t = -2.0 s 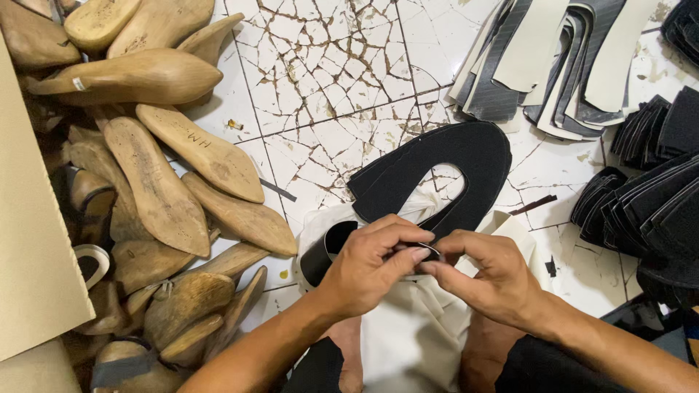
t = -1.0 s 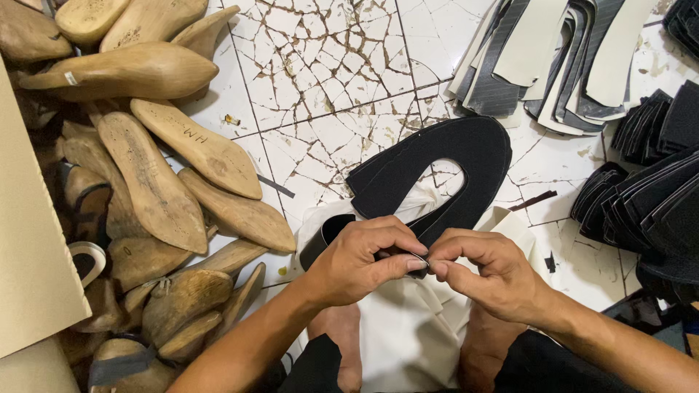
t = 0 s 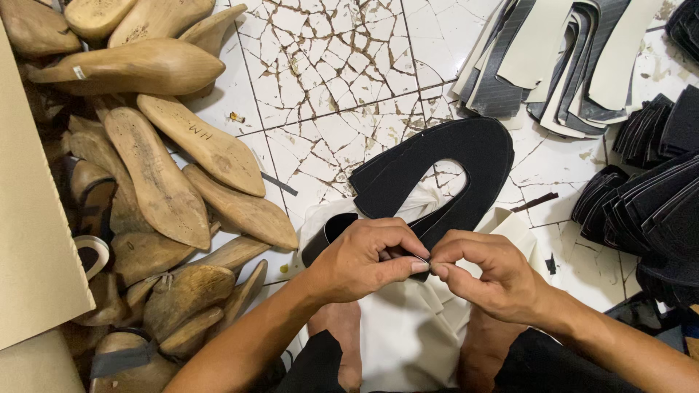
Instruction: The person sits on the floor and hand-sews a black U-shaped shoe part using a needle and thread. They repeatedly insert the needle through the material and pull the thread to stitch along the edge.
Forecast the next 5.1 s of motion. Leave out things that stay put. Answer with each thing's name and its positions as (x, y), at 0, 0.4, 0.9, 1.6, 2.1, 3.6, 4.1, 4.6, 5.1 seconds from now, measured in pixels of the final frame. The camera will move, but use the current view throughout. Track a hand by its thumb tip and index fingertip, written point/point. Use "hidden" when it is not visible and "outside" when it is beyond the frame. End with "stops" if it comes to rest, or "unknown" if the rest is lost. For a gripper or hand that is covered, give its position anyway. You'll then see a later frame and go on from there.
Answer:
black U-shaped shoe upper piece: (332, 235) (332, 235) (331, 234) (331, 235) (330, 237) (405, 215) (408, 208) (411, 209) (412, 218)
left hand: (420, 268)/(423, 260) (423, 268)/(423, 260) (423, 261)/(424, 255) (426, 257)/(425, 254) (429, 256)/(428, 254) (433, 242)/(434, 236) (429, 240)/(429, 236) (427, 241)/(431, 237) (415, 235)/(400, 184)
right hand: (442, 274)/(433, 269) (448, 272)/(440, 268) (445, 264)/(438, 261) (447, 261)/(441, 258) (444, 257)/(443, 256) (447, 237)/(446, 236) (440, 237)/(441, 234) (442, 240)/(444, 238) (448, 241)/(448, 243)

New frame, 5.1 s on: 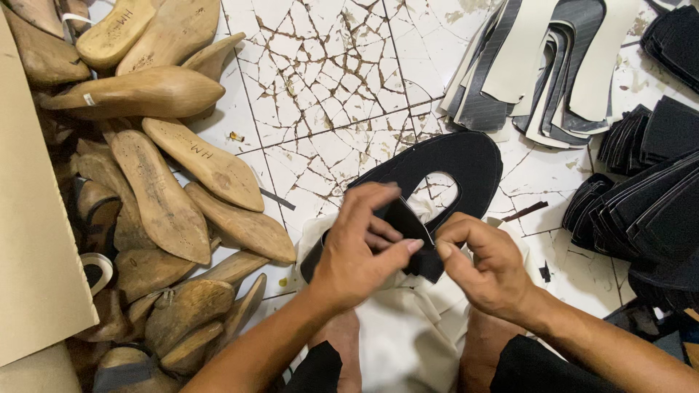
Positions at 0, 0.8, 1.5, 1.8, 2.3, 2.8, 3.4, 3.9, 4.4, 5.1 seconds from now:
black U-shaped shoe upper piece: (406, 229) (419, 243) (425, 234) (418, 239) (424, 244) (422, 242) (405, 210) (385, 204) (393, 277) (393, 281)
left hand: (409, 245)/(393, 197) (397, 239)/(394, 248) (404, 278)/(399, 276) (399, 248)/(401, 253) (405, 258)/(413, 265) (406, 259)/(405, 265) (435, 278)/(426, 223) (417, 255)/(415, 237) (407, 260)/(416, 236) (406, 260)/(401, 249)
right hand: (442, 250)/(442, 253) (460, 212)/(461, 198) (447, 211)/(439, 195) (435, 245)/(426, 229) (443, 238)/(433, 222) (445, 235)/(435, 218) (451, 228)/(441, 212) (438, 250)/(427, 244) (427, 266)/(416, 266) (427, 264)/(415, 265)

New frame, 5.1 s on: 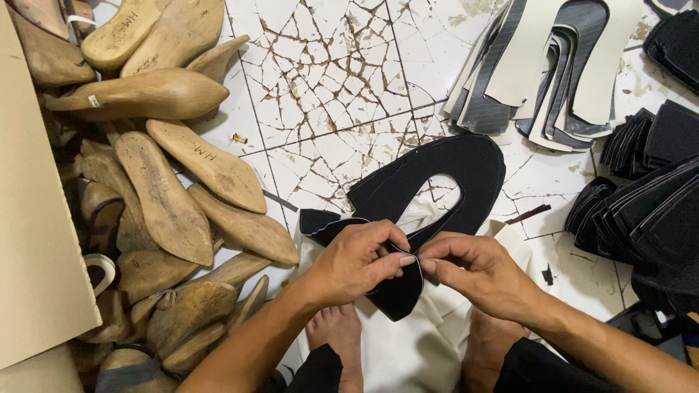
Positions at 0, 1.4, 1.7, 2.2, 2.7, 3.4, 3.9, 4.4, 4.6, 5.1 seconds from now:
left hand: (409, 262)/(404, 251) (412, 275)/(413, 270) (413, 276)/(414, 271) (414, 280)/(413, 275) (415, 277)/(413, 272) (413, 267)/(410, 259) (415, 264)/(410, 258) (415, 261)/(410, 254) (417, 261)/(411, 252) (419, 258)/(414, 250)
right hand: (430, 266)/(417, 268) (433, 276)/(423, 277) (432, 277)/(426, 280) (433, 280)/(430, 285) (432, 279)/(433, 285) (434, 272)/(428, 278) (435, 270)/(428, 276) (436, 268)/(427, 274) (434, 268)/(425, 273) (435, 265)/(434, 272)

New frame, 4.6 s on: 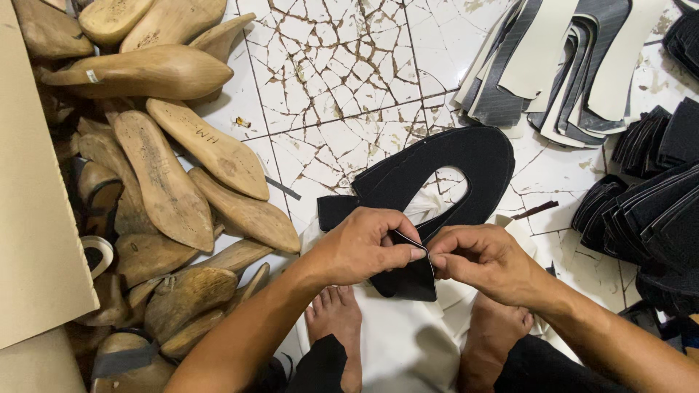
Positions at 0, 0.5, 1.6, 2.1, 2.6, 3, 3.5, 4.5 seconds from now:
black U-shaped shoe upper piece: (406, 277) (408, 275) (391, 218) (388, 211) (382, 190) (431, 250) (383, 207) (408, 197)
left hand: (421, 253)/(415, 245) (423, 251)/(418, 242) (424, 254)/(425, 253) (416, 244)/(413, 248) (357, 194)/(365, 192) (383, 273)/(381, 274) (275, 148)/(270, 138) (415, 200)/(415, 199)
right hand: (438, 261)/(428, 266) (438, 258)/(437, 265) (443, 259)/(443, 257) (432, 265)/(428, 253) (403, 298)/(395, 242) (409, 309)/(395, 274) (444, 240)/(434, 236) (449, 210)/(428, 201)

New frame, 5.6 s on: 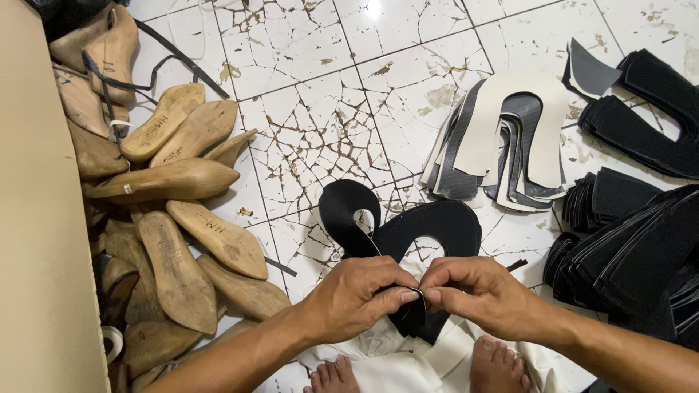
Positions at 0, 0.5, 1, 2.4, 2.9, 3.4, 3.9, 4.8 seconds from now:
black U-shaped shoe upper piece: (366, 240) (369, 248) (373, 265) (414, 257) (415, 291) (413, 294) (411, 295) (415, 291)
left hand: (411, 297)/(411, 289) (410, 294)/(408, 289) (404, 279)/(411, 259) (409, 282)/(417, 258) (404, 289)/(404, 280) (404, 289)/(401, 283) (405, 289)/(402, 281) (408, 284)/(401, 278)
right hand: (433, 295)/(426, 304) (429, 295)/(425, 283) (442, 278)/(435, 263) (432, 276)/(431, 279) (428, 281)/(417, 284) (425, 294)/(418, 293) (427, 293)/(420, 294) (428, 289)/(422, 286)

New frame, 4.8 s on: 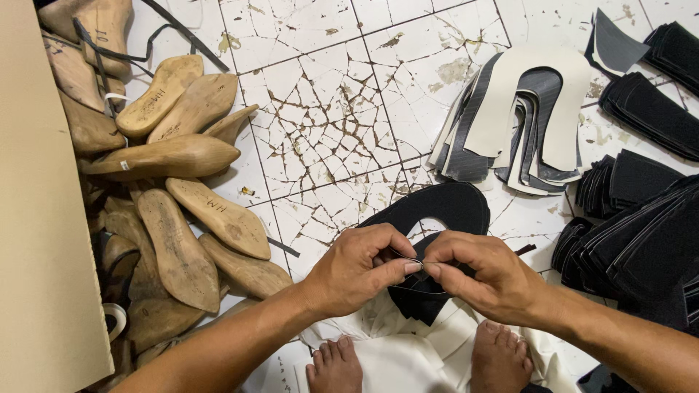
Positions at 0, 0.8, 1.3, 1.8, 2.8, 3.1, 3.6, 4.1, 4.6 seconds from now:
black U-shaped shoe upper piece: (421, 275) (421, 277) (424, 277) (424, 277) (420, 242) (420, 239) (420, 234) stops
left hand: (413, 268)/(407, 261) (415, 271)/(410, 264) (420, 270)/(412, 263) (417, 271)/(412, 264) (421, 266)/(417, 258) (419, 262)/(421, 255) (419, 260)/(420, 249) (416, 256)/(419, 248) (413, 259)/(414, 251)
right hand: (433, 273)/(427, 270) (435, 275)/(430, 271) (440, 270)/(439, 272) (442, 276)/(437, 274) (443, 259)/(443, 258) (438, 259)/(438, 253) (433, 256)/(434, 246) stops

